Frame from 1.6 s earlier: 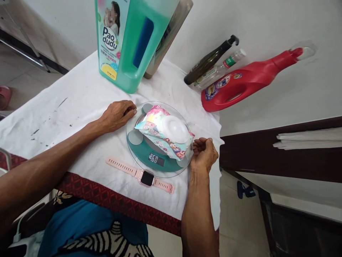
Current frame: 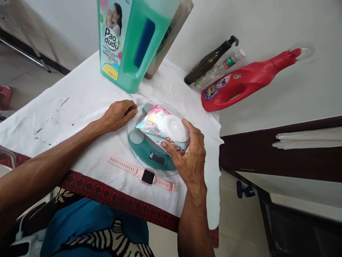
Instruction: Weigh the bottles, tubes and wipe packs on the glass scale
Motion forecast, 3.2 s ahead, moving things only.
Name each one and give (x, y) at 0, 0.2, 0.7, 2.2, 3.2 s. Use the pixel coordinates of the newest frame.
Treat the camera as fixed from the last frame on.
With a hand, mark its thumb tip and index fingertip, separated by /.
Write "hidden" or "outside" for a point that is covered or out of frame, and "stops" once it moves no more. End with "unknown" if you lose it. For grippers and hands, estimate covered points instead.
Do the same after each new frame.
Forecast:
colorful wet wipes pack: (164, 128) (163, 127) (175, 117) (95, 86) (95, 86)
red detergent bottle: (245, 82) (245, 82) (245, 82) (245, 77) (253, 91)
left hand: (136, 111)/(137, 113) (135, 111)/(136, 113) (134, 111)/(136, 114) (147, 120)/(144, 106) (146, 119)/(143, 104)
right hand: (166, 140)/(182, 121) (157, 140)/(176, 118) (165, 128)/(188, 112) (235, 88)/(241, 90) (275, 83)/(244, 105)

